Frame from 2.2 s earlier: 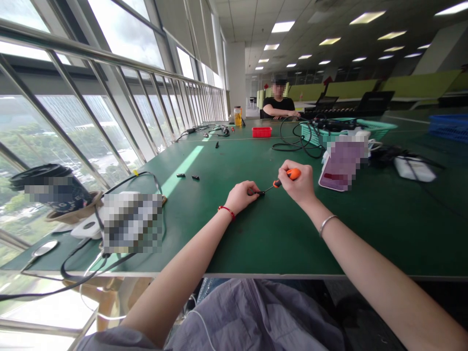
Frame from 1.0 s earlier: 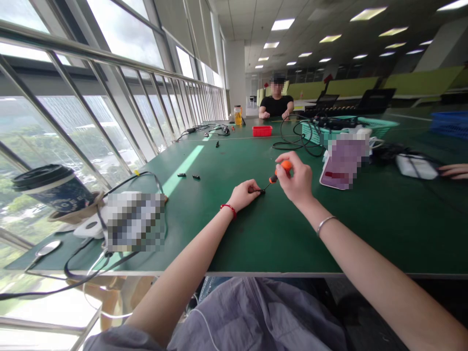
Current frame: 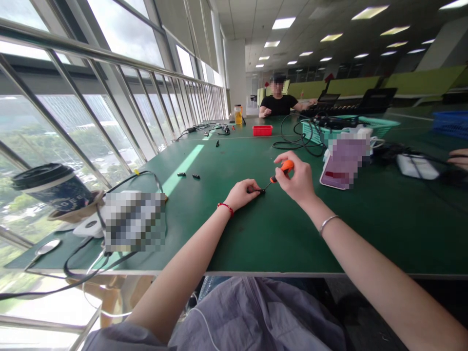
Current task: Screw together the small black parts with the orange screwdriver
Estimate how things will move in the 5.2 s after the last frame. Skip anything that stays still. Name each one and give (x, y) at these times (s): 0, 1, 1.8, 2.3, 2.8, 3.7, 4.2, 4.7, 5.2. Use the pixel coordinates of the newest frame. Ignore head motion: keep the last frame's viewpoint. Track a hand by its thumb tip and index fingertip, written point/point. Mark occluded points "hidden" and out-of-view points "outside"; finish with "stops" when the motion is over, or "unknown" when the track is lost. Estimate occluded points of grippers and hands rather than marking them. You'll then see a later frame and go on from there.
right hand: (277, 170)/(276, 168) (272, 169)/(276, 165) (274, 165)/(276, 167) (278, 170)/(278, 175) (270, 177)/(273, 182) (268, 174)/(272, 162) stops

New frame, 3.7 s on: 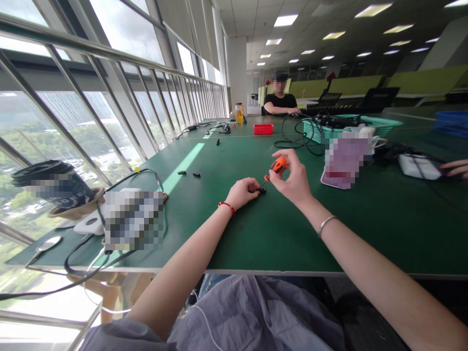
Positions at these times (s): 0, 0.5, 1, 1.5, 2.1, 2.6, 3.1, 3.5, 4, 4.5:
orange-handled screwdriver: (273, 172) (273, 172) (273, 176) (276, 178) (274, 175) (270, 172) (285, 177) (275, 185) stops
right hand: (269, 173)/(273, 160) (267, 173)/(274, 155) (266, 174)/(272, 157) (267, 171)/(273, 158) (267, 172)/(270, 161) (266, 175)/(269, 160) (277, 165)/(275, 170) (265, 189)/(265, 187) stops

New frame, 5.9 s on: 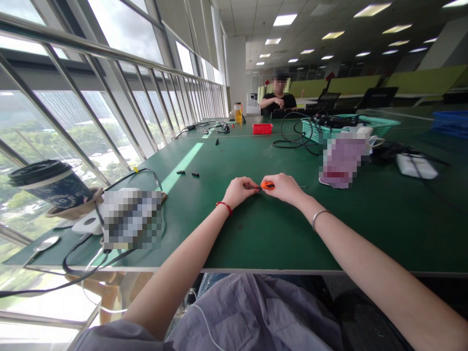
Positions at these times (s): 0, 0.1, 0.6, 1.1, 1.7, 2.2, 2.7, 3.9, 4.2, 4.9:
orange-handled screwdriver: (273, 185) (274, 185) (274, 186) (274, 186) (274, 186) (274, 186) (274, 186) (281, 171) (281, 172) (277, 170)
right hand: (265, 189)/(262, 188) (265, 190)/(262, 188) (265, 190)/(263, 189) (265, 191)/(263, 189) (263, 191)/(263, 190) (263, 191)/(262, 190) (263, 190)/(262, 189) (278, 158)/(283, 170) (277, 161)/(282, 170) (274, 170)/(276, 164)

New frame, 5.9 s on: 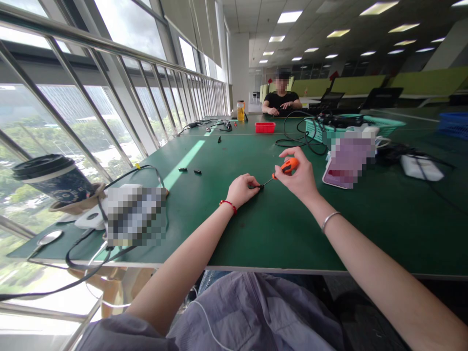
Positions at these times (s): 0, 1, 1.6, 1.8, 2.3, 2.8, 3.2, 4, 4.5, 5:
orange-handled screwdriver: (281, 172) (283, 173) (282, 170) (282, 168) (277, 182) (278, 181) (278, 181) (276, 185) (295, 173) (298, 174)
right hand: (276, 170)/(281, 161) (278, 165)/(284, 162) (281, 170)/(288, 158) (278, 169)/(284, 163) (269, 185)/(264, 182) (268, 184)/(265, 182) (269, 185)/(267, 184) (264, 190)/(265, 188) (282, 172)/(286, 174) (286, 175)/(289, 177)

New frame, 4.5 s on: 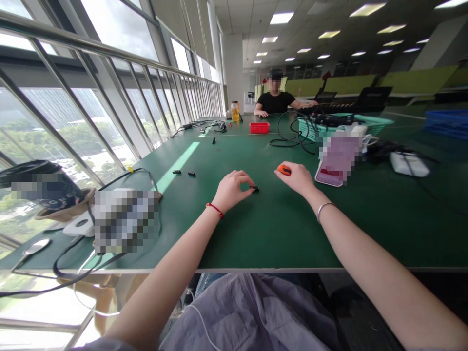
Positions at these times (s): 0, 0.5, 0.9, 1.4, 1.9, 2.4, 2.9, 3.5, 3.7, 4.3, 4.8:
orange-handled screwdriver: (288, 173) (290, 174) (289, 175) (288, 177) (286, 178) (285, 179) (284, 179) (275, 173) (280, 167) (287, 167) (276, 170)
small black plastic part: (254, 188) (254, 190) (252, 189) (241, 181) (189, 188) (188, 188) (189, 187) (259, 187) (256, 188) (252, 186) (252, 186)
left hand: (253, 189)/(254, 189) (254, 196)/(254, 195) (253, 194)/(253, 194) (241, 186)/(241, 185) (190, 191)/(187, 191) (188, 188)/(184, 189) (191, 188)/(186, 189) (259, 189)/(258, 188) (256, 190)/(256, 189) (250, 189)/(252, 187) (250, 189)/(253, 187)
right hand: (275, 172)/(279, 174) (279, 175)/(283, 177) (277, 177)/(282, 180) (276, 179)/(279, 181) (274, 181)/(277, 182) (274, 182)/(277, 183) (273, 182)/(277, 183) (269, 175)/(267, 172) (272, 162)/(275, 162) (277, 157)/(285, 166) (271, 159)/(277, 169)

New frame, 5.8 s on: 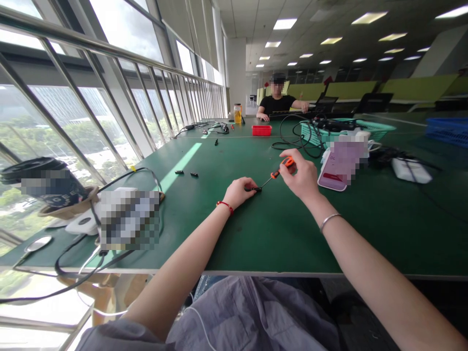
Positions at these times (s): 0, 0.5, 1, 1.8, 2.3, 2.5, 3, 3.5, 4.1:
right hand: (281, 165)/(279, 159) (286, 163)/(287, 153) (282, 168)/(284, 157) (278, 166)/(282, 162) (278, 168)/(282, 160) (277, 166)/(280, 162) (276, 165)/(280, 163) (274, 165)/(279, 166) (273, 166)/(279, 161)

